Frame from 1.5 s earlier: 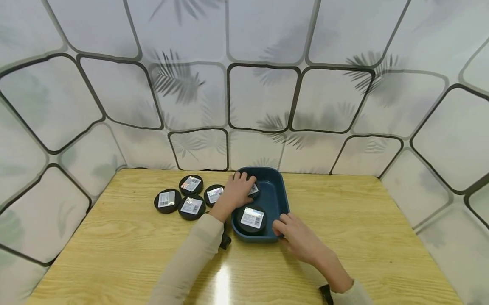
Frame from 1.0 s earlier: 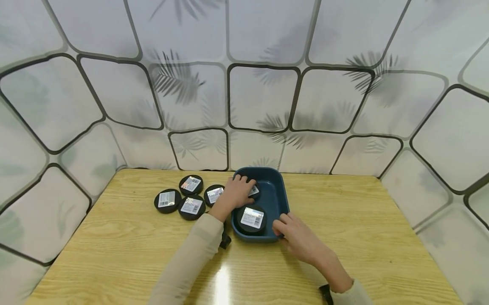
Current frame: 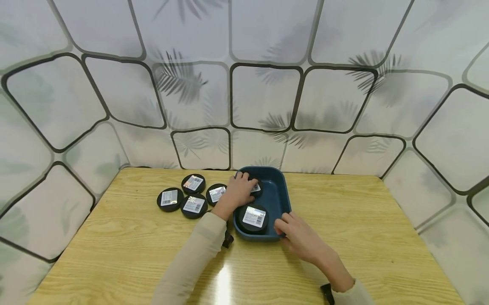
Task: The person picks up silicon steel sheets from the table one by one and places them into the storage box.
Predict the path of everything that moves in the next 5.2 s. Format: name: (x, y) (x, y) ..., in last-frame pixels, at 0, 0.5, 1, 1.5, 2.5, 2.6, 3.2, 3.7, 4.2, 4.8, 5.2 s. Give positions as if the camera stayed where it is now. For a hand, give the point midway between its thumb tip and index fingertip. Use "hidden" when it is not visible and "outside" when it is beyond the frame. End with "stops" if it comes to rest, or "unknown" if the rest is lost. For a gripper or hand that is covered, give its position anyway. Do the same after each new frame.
left hand: (256, 189) (256, 187) (241, 180) (224, 189) (217, 196) (216, 196) (216, 198) stops

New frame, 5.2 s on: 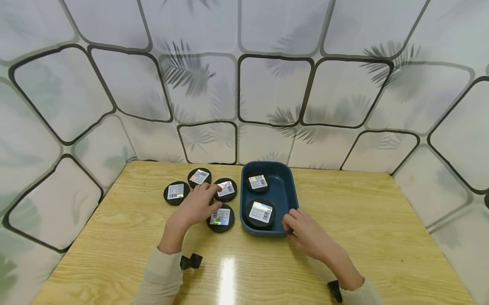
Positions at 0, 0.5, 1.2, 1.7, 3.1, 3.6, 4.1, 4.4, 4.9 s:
left hand: (221, 197) (223, 199) (237, 212) (237, 215) (228, 217) stops

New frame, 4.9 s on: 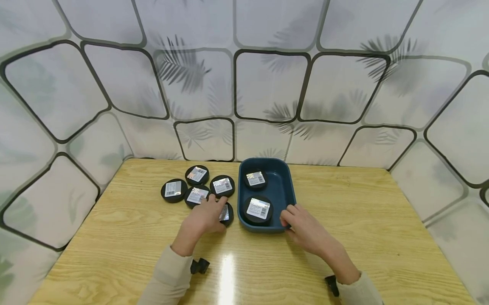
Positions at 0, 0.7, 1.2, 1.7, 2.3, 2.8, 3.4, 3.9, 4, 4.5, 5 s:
black round steel disc with white label: (221, 214) (220, 209) (218, 205) (218, 200) (221, 189) (230, 180) (241, 175) (251, 173) (252, 173) (255, 174) (256, 174)
left hand: (226, 215) (226, 209) (223, 202) (223, 198) (226, 188) (234, 179) (245, 173) (255, 172) (256, 172) (260, 174) (260, 174)

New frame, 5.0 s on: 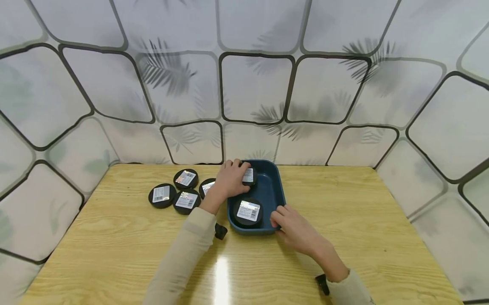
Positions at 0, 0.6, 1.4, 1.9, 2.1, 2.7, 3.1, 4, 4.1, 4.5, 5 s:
left hand: (249, 176) (250, 177) (250, 178) (251, 178) (251, 177) (226, 174) (206, 180) (196, 184) (195, 184) (192, 186) (190, 186)

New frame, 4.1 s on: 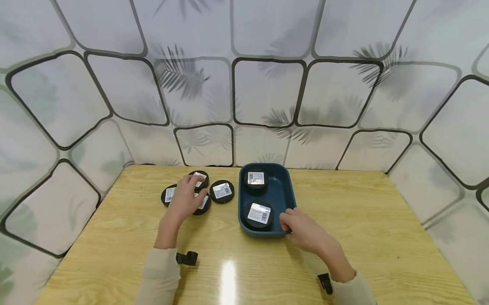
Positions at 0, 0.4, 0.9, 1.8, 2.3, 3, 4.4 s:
left hand: (206, 185) (203, 186) (201, 187) (197, 187) (195, 190) (195, 192) (201, 198)

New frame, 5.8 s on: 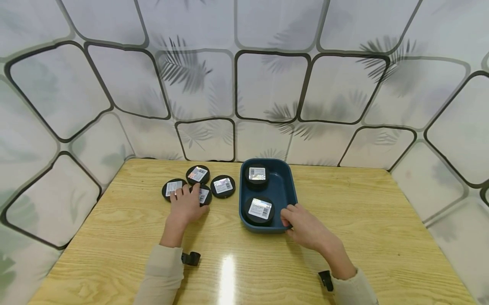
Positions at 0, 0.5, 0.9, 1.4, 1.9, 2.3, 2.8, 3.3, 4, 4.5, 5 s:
black round steel disc with white label: (200, 197) (200, 198) (200, 198) (201, 200) (203, 203) (205, 201) (205, 198) (209, 185) (233, 165) (251, 163) (259, 170)
left hand: (202, 195) (203, 195) (202, 196) (201, 199) (203, 201) (205, 202) (206, 199) (212, 184) (236, 164) (253, 162) (261, 169)

